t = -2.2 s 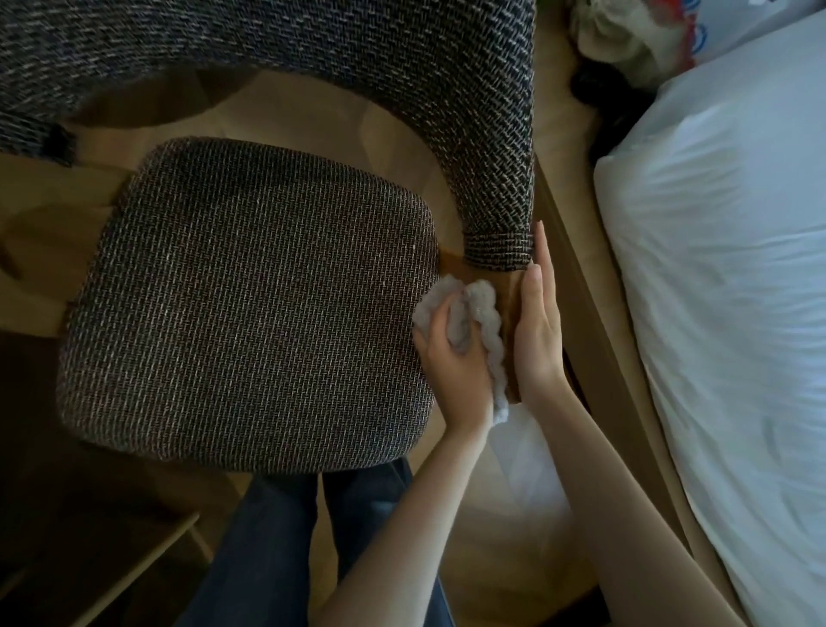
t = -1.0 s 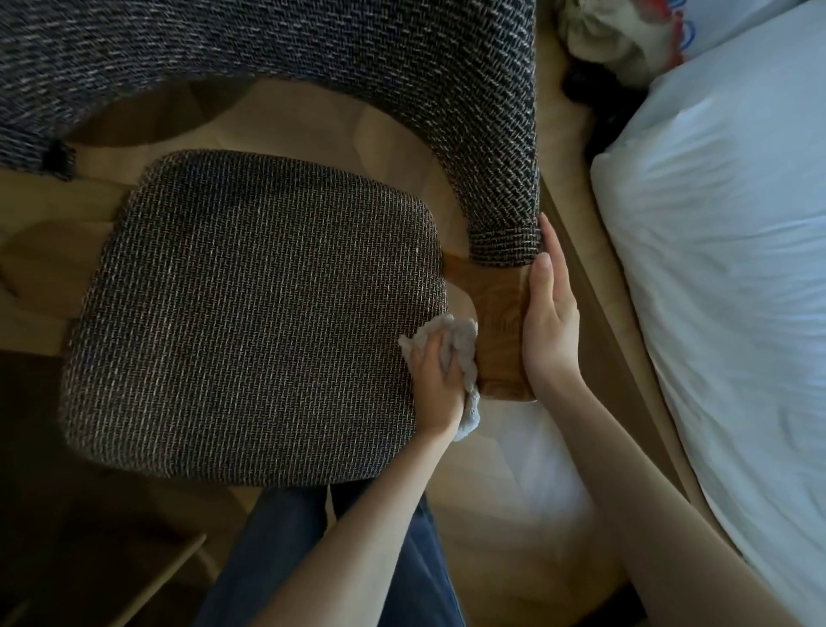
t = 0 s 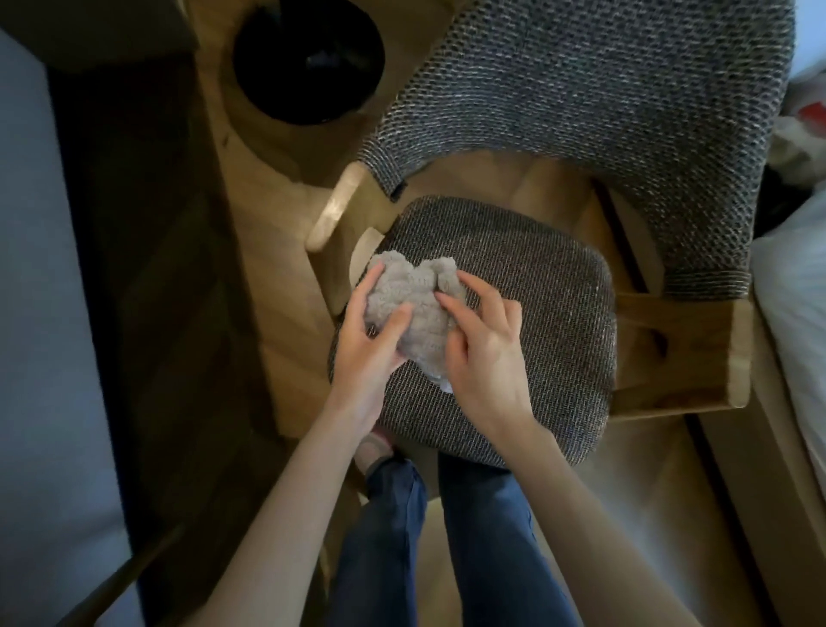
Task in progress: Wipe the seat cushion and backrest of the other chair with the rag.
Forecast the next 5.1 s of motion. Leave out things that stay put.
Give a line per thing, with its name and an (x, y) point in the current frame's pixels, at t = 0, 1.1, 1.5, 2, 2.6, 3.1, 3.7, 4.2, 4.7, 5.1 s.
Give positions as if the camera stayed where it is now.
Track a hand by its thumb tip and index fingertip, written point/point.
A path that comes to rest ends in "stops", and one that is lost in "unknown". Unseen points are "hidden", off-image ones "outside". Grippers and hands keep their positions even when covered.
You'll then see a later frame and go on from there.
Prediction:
light gray rag: (416, 310) (393, 197) (381, 219) (345, 293) (352, 281) (390, 267) (520, 362) (781, 462) outside outside
gray woven chair with wooden frame: (529, 271) (476, 244) (477, 246) (481, 254) (480, 251) (499, 247) (520, 240) (520, 240) (520, 240) (519, 248)
left hand: (410, 305)/(388, 261) (345, 173)/(350, 155) (343, 175)/(347, 159) (346, 180)/(348, 168) (340, 179)/(349, 177) (320, 232)/(315, 205) (347, 324)/(347, 257) (685, 442)/(653, 360) outside outside/(754, 325)
right hand: (453, 324)/(443, 292) (387, 196)/(391, 186) (388, 216)/(394, 209) (359, 266)/(365, 268) (364, 255)/(374, 255) (405, 240)/(417, 225) (541, 321)/(540, 280) (812, 413)/(777, 366) outside outside

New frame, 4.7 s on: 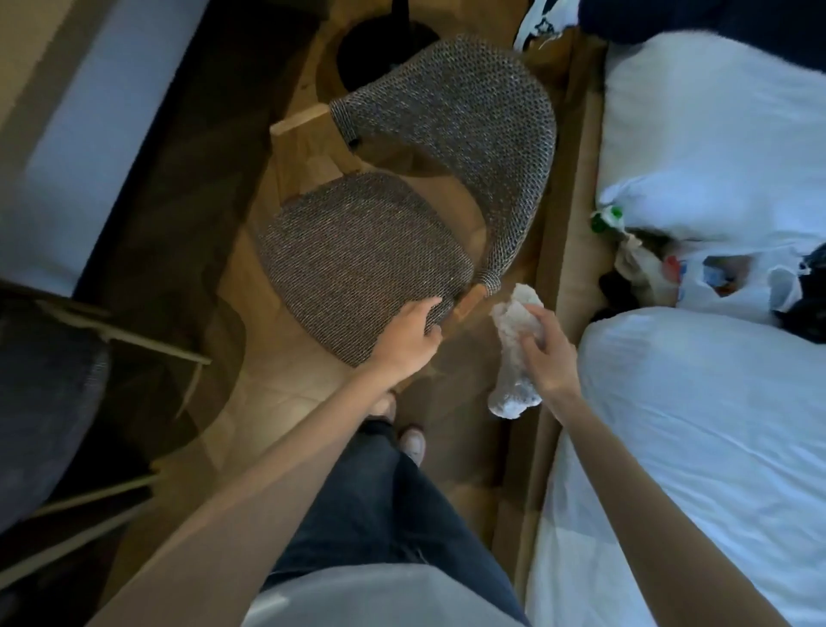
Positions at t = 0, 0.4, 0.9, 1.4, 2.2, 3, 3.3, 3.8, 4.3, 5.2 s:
light gray rag: (515, 352) (523, 271) (505, 281) (472, 300) (302, 289) (301, 248) (300, 247) (297, 246) (288, 255) (232, 258)
gray woven chair with wooden frame: (407, 220) (404, 213) (410, 212) (391, 206) (322, 176) (310, 147) (303, 165) (286, 207) (268, 225) (247, 269)
left hand: (438, 324)/(437, 292) (463, 300)/(446, 268) (465, 319)/(453, 295) (425, 323)/(417, 306) (233, 284)/(247, 255) (246, 237)/(241, 223) (246, 238)/(236, 224) (245, 237)/(229, 220) (238, 241)/(226, 221) (223, 267)/(206, 254)
right hand: (529, 333)/(523, 306) (531, 256)/(512, 230) (502, 286)/(476, 264) (465, 297)/(452, 283) (294, 274)/(295, 255) (302, 247)/(302, 222) (304, 247)/(301, 220) (288, 237)/(301, 218) (289, 252)/(290, 236) (225, 254)/(220, 234)

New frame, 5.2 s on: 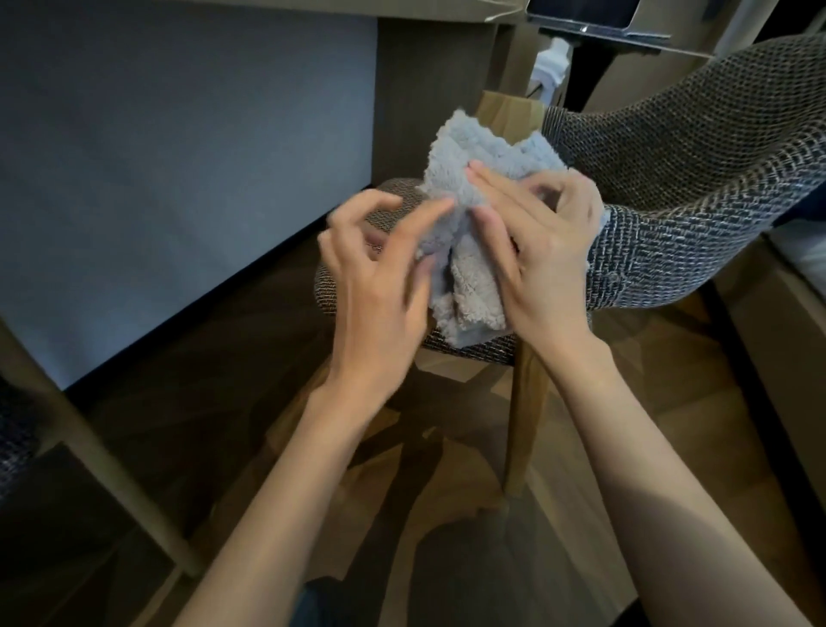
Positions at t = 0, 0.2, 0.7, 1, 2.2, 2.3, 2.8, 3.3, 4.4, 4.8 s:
light gray rag: (475, 226) (478, 221) (412, 293) (411, 298) (441, 291) (436, 296) (400, 334) (407, 343) (358, 423) (340, 462)
left hand: (432, 258)/(432, 194) (445, 257)/(427, 182) (384, 329)/(377, 284) (399, 309)/(370, 254) (429, 275)/(406, 258) (421, 285)/(406, 275) (390, 354)/(377, 340) (392, 342)/(377, 318) (354, 424)/(347, 399) (336, 459)/(330, 444)
right hand: (482, 198)/(478, 161) (478, 230)/(488, 161) (416, 317)/(416, 273) (427, 300)/(453, 250) (468, 298)/(498, 309) (456, 296)/(474, 303) (424, 349)/(433, 339) (432, 356)/(425, 344) (378, 425)/(370, 416) (339, 470)/(351, 442)

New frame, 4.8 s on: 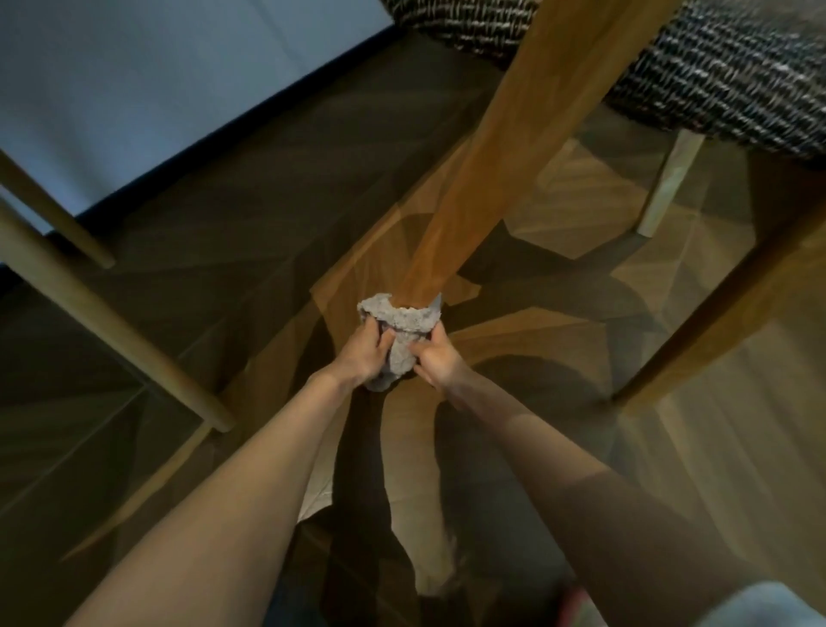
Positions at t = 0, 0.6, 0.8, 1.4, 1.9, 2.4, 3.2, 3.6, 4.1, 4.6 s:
light gray rag: (400, 334) (505, 162) outside outside outside outside outside (731, 305) (779, 259) (650, 371)
left hand: (395, 329)/(389, 311) (477, 168)/(463, 114) outside outside outside outside outside (736, 336)/(717, 304) (780, 293)/(751, 237) (653, 391)/(641, 363)
right hand: (399, 343)/(417, 311) (511, 189)/(567, 132) outside unknown

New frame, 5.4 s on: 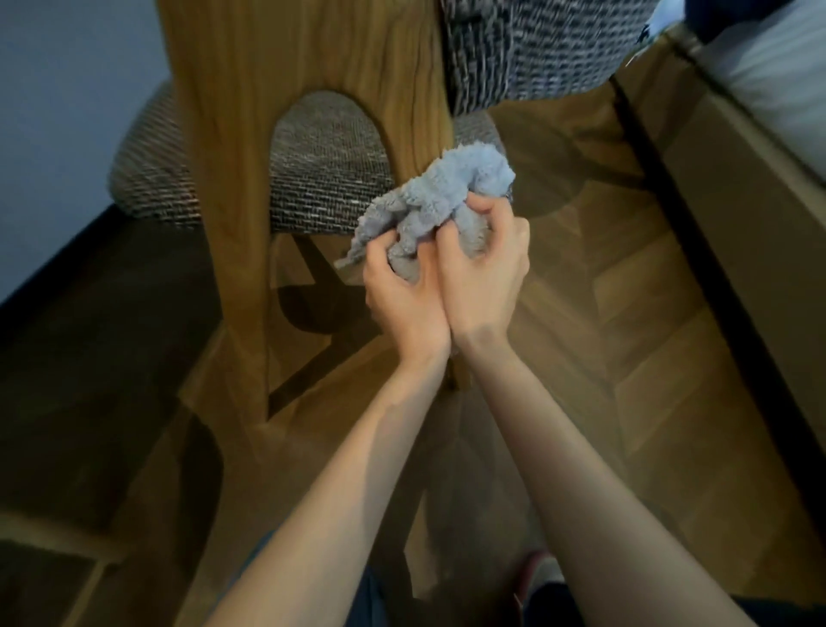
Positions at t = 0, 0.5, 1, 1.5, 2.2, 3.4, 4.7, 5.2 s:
light gray rag: (432, 207) (409, 156) (465, 95) hidden hidden outside outside outside
gray woven chair with wooden frame: (342, 116) (342, 116) (342, 116) (342, 116) (342, 116) outside outside outside
left hand: (423, 234)/(406, 230) (402, 181)/(366, 159) (455, 82)/(452, 115) unknown
right hand: (446, 221)/(463, 202) (447, 172)/(464, 164) (509, 61)/(509, 70) unknown

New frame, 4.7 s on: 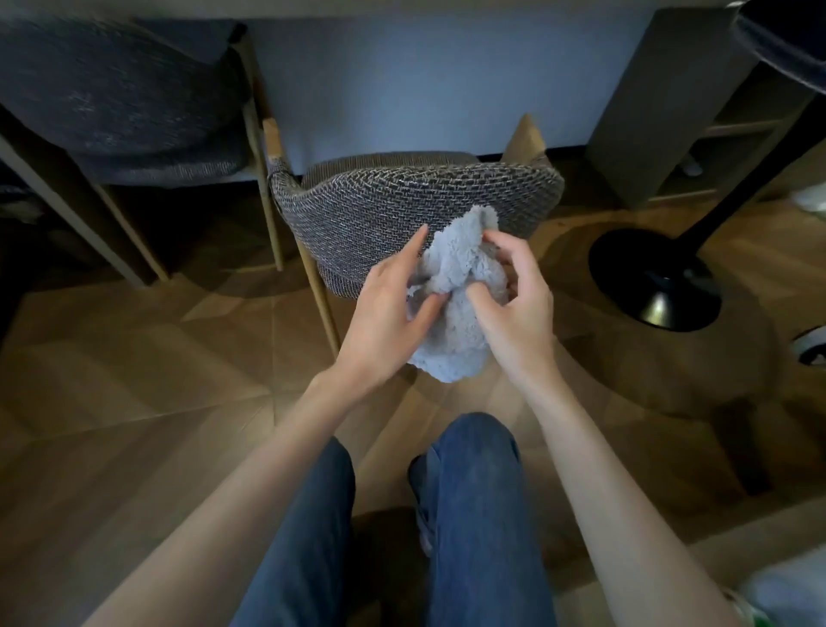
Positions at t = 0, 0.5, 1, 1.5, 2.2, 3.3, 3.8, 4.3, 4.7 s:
light gray rag: (457, 291) (451, 409) (426, 354) (420, 344) (457, 217) (440, 341) (434, 251) (428, 267) (421, 257)
left hand: (442, 292)/(426, 227) (441, 366)/(428, 355) (401, 352)/(396, 337) (362, 293)/(349, 282) (385, 183)/(374, 187) (352, 173)/(370, 161) (364, 181)/(373, 163) (357, 187)/(370, 161) (365, 191)/(372, 162)
right hand: (471, 284)/(478, 233) (504, 355)/(490, 343) (494, 300)/(507, 304) (511, 299)/(519, 290) (400, 213)/(457, 158) (431, 254)/(443, 250) (448, 183)/(467, 176) (429, 212)/(429, 208) (478, 202)/(480, 199)

